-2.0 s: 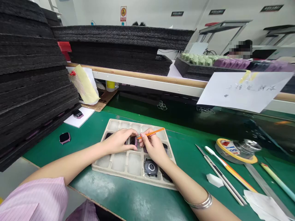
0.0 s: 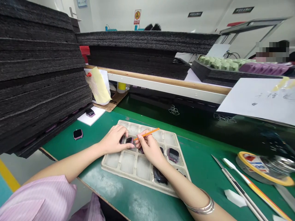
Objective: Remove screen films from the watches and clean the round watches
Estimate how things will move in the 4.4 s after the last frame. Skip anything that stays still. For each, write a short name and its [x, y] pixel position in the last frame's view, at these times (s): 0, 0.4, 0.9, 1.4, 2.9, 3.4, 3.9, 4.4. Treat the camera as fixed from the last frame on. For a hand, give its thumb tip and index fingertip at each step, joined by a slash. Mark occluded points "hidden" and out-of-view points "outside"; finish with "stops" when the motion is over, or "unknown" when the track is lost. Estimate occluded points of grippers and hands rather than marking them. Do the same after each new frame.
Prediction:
orange stick tool: [147, 134] [150, 134] [135, 130] [133, 130] [151, 155] [155, 164] [179, 166] [179, 172]
beige compartment tray: [143, 157] [143, 157] [143, 157] [143, 157] [152, 140] [156, 135] [159, 136] [159, 136]
purple square smartwatch: [78, 134] [78, 134] [78, 134] [78, 134] [78, 134] [84, 134] [160, 159] [167, 165]
purple square smartwatch: [122, 139] [117, 140] [116, 140] [113, 137] [145, 126] stops
left hand: [134, 147]/[127, 139] [123, 144]/[122, 140] [122, 145]/[121, 138] [123, 146]/[120, 133] [78, 126]/[76, 124] [88, 134]/[83, 130] [162, 148]/[162, 156] [172, 158]/[165, 168]
right hand: [137, 133]/[139, 138] [139, 131]/[138, 135] [125, 128]/[126, 131] [124, 129]/[123, 131] [137, 157]/[143, 140] [145, 161]/[144, 148] [163, 161]/[162, 146] [156, 174]/[161, 153]

